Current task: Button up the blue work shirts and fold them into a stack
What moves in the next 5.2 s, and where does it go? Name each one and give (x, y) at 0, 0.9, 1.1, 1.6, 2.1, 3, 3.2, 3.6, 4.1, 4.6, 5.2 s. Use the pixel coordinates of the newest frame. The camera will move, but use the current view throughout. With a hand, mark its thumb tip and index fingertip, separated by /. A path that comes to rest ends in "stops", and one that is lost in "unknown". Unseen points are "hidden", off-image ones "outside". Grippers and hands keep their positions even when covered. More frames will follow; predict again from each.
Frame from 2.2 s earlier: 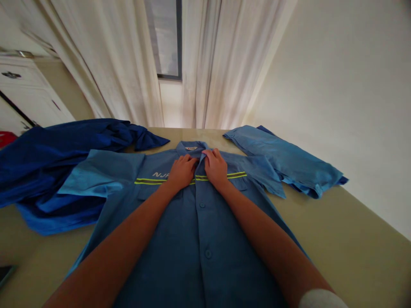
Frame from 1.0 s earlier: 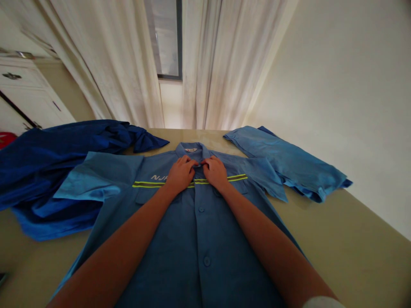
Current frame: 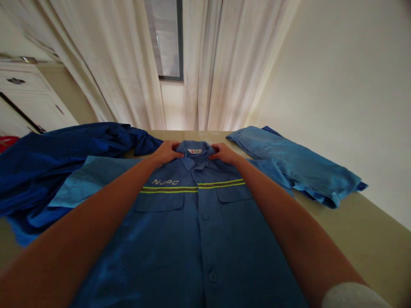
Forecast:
light blue NJPC work shirt: (196, 224) (194, 230) (191, 232) (193, 237) (193, 233) (193, 234) (193, 234) (193, 235) (199, 235) (190, 230) (190, 234)
left hand: (188, 156)/(185, 151) (166, 168)/(165, 157) unknown
right hand: (208, 158)/(206, 153) (194, 172)/(201, 160) (194, 171)/(201, 160) (195, 172)/(201, 161) (195, 172)/(201, 161) (195, 172)/(202, 161) (195, 172)/(201, 161) (194, 171)/(201, 159) (278, 177)/(287, 180) (275, 188)/(279, 191) (266, 189)/(261, 164)

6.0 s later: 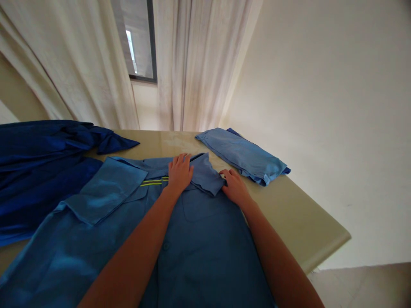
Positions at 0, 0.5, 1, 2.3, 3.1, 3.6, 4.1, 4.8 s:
light blue NJPC work shirt: (161, 224) (162, 223) (161, 220) (161, 224) (156, 260) (157, 266) (166, 230) (158, 207)
left hand: (192, 166)/(191, 156) (195, 169)/(199, 161) (207, 170)/(208, 162) (209, 152)/(209, 142) unknown
right hand: (225, 185)/(219, 175) (226, 188)/(222, 180) (226, 182)/(219, 179) (199, 186)/(209, 172) (268, 265)/(271, 251) outside (264, 186)/(267, 190) (230, 191)/(234, 192)

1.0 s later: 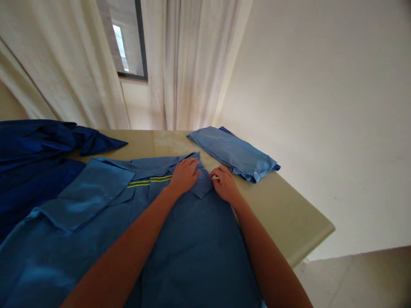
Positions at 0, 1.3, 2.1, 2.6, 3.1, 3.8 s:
light blue NJPC work shirt: (151, 222) (151, 226) (144, 264) (145, 270) (154, 232) (147, 208)
left hand: (198, 169)/(199, 161) (200, 151)/(200, 141) unknown
right hand: (217, 180)/(210, 178) (189, 186)/(200, 171) (256, 261)/(260, 247) outside (252, 182)/(255, 187) (221, 189)/(225, 190)

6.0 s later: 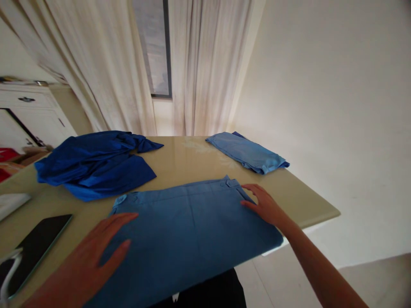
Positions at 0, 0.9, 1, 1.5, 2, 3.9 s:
light blue NJPC work shirt: (187, 235) (252, 207) (274, 188) (250, 149) stops
left hand: (129, 239)/(133, 215) (212, 192)/(210, 195) (235, 184)/(233, 186) (233, 195)/(238, 195) (129, 175)/(129, 175) (200, 208)/(200, 184)
right hand: (243, 200)/(241, 187) (297, 176)/(286, 174) (291, 142)/(290, 142) (230, 157)/(234, 151) (219, 177)/(219, 171) unknown

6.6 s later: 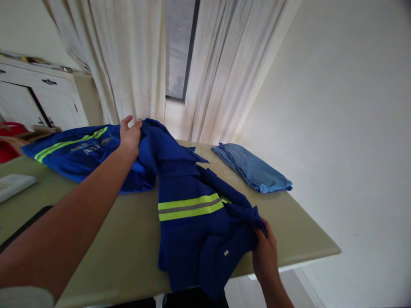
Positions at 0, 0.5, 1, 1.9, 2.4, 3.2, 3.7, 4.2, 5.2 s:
dark blue shirt with chest logo: (196, 214) (188, 225) (178, 234) (243, 292) (203, 233) (178, 196) (197, 191) (194, 176) (184, 224)
left hand: (144, 118)/(142, 118) (176, 229)/(178, 205) (160, 246)/(162, 217) (339, 221)/(310, 219) unknown
right hand: (254, 224)/(252, 216) (230, 229)/(231, 212) (243, 231)/(248, 215) (309, 254)/(295, 235) unknown

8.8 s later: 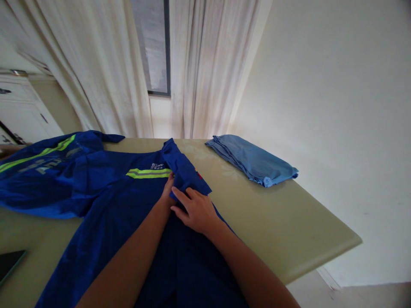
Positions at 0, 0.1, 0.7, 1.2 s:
dark blue shirt with chest logo: (157, 224) (158, 226) (161, 224) (174, 225)
right hand: (173, 209)/(173, 189) (190, 186)/(195, 174) (206, 170)/(198, 160) (220, 209)/(221, 191)

